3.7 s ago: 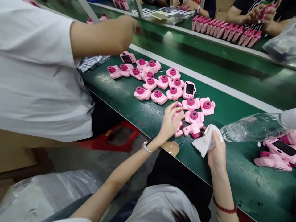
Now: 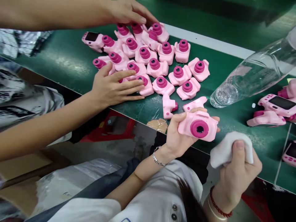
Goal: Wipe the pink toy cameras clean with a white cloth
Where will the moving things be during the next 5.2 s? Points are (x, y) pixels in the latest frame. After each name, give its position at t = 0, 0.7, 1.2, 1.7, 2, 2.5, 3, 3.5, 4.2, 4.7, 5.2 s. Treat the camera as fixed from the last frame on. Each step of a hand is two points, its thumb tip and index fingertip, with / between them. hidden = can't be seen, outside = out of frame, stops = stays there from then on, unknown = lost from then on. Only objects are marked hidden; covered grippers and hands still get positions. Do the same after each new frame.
white cloth: (230, 148) (212, 145) (217, 152) (207, 144) (207, 141) (213, 144) (205, 119) (235, 139) (238, 145) (223, 136) (216, 142)
pink toy camera: (198, 126) (193, 131) (190, 124) (186, 130) (187, 130) (183, 121) (198, 111) (208, 111) (208, 112) (202, 112) (206, 110)
left hand: (184, 106)/(200, 111) (177, 124)/(194, 114) (165, 118)/(189, 108) (167, 137)/(180, 115) (168, 133)/(179, 110) (162, 108)/(183, 105) (184, 103)/(200, 101) (188, 95)/(217, 100) (191, 96)/(218, 102) (190, 94)/(202, 92) (187, 93)/(215, 96)
right hand: (233, 140)/(225, 151) (208, 133)/(203, 149) (213, 142)/(207, 148) (206, 133)/(197, 147) (202, 131)/(194, 147) (213, 133)/(207, 144) (200, 127)/(195, 123) (246, 133)/(236, 139) (234, 138)/(223, 145) (219, 130)/(217, 147) (202, 128)/(201, 133)

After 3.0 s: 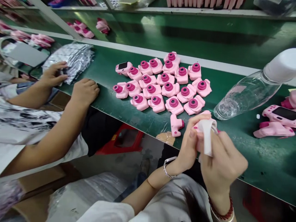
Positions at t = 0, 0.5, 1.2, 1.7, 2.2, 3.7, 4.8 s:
white cloth: (208, 134) (239, 152) (241, 158) (227, 149) (220, 154) hidden (210, 152)
pink toy camera: (202, 126) (211, 125) (211, 126) (204, 128) (209, 124) (204, 147) (210, 131)
left hand: (189, 121)/(203, 117) (193, 111)/(218, 116) (195, 112)/(219, 118) (194, 114)/(204, 111) (192, 110)/(216, 111) (203, 155)/(214, 135) (207, 119)/(215, 114)
right hand: (204, 141)/(199, 137) (249, 146)/(241, 151) (237, 151)/(227, 158) (223, 143)/(222, 160) (206, 141)/(206, 146) unknown

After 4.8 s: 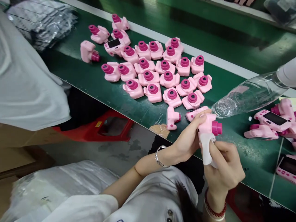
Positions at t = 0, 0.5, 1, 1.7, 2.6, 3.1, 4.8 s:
white cloth: (208, 148) (231, 149) (240, 148) (236, 149) (222, 135) (243, 153) (244, 157)
pink toy camera: (209, 127) (215, 126) (214, 137) (206, 141) (207, 146) (213, 152) (257, 152)
left hand: (207, 116)/(215, 111) (211, 107)/(213, 103) (221, 159)/(218, 123) (213, 155)/(216, 125) (215, 156)/(221, 134) (218, 168)/(225, 133) (179, 133)/(176, 107)
right hand: (208, 145)/(200, 146) (219, 137)/(214, 135) (253, 133)/(239, 143) (249, 140)/(230, 149) (219, 133)/(215, 134) (251, 145)/(235, 145) (244, 152)/(245, 145)

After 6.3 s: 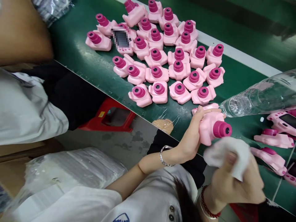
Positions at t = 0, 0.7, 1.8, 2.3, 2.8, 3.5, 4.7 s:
white cloth: hidden (235, 156) (225, 160) (245, 150) (233, 144) (224, 137) (197, 136)
pink toy camera: (214, 128) (219, 122) (193, 127) (199, 134) (205, 140) (210, 129) (192, 110)
left hand: (200, 100)/(222, 112) (200, 100)/(234, 121) (187, 113)/(199, 123) unknown

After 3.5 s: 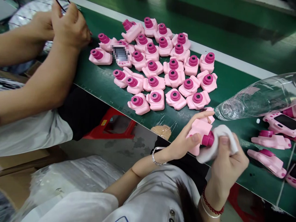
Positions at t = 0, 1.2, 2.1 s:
white cloth: (218, 142) (191, 142) (166, 135)
pink toy camera: (200, 136) (186, 117) (164, 111)
left hand: (200, 133)/(214, 116) (180, 95)/(181, 100) (167, 122)/(165, 98)
right hand: (222, 140)/(216, 144) (187, 135)/(183, 139) (157, 117)/(156, 117)

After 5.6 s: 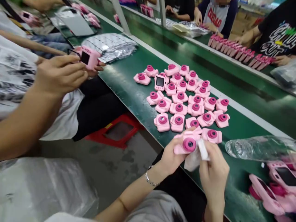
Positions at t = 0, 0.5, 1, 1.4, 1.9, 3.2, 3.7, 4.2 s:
white cloth: (197, 154) (205, 150) (221, 174) (202, 169) (206, 157) (217, 161) (221, 170) (209, 164)
pink toy camera: (187, 144) (191, 157) (201, 154) (201, 138) (211, 148) (204, 165) (208, 152) (199, 150)
left hand: (187, 134)/(197, 129) (188, 142)/(198, 136) (193, 138)/(205, 142) (193, 125)/(207, 132) (203, 133)/(221, 141) (204, 176)/(214, 140) (211, 145)/(213, 136) (198, 137)/(210, 138)
right hand: (204, 154)/(197, 148) (205, 149)/(198, 146) (222, 170)/(214, 172) (208, 167)/(202, 170) (210, 154)/(208, 152) (220, 154)/(210, 160) (217, 165)/(209, 165) (214, 166)/(208, 164)

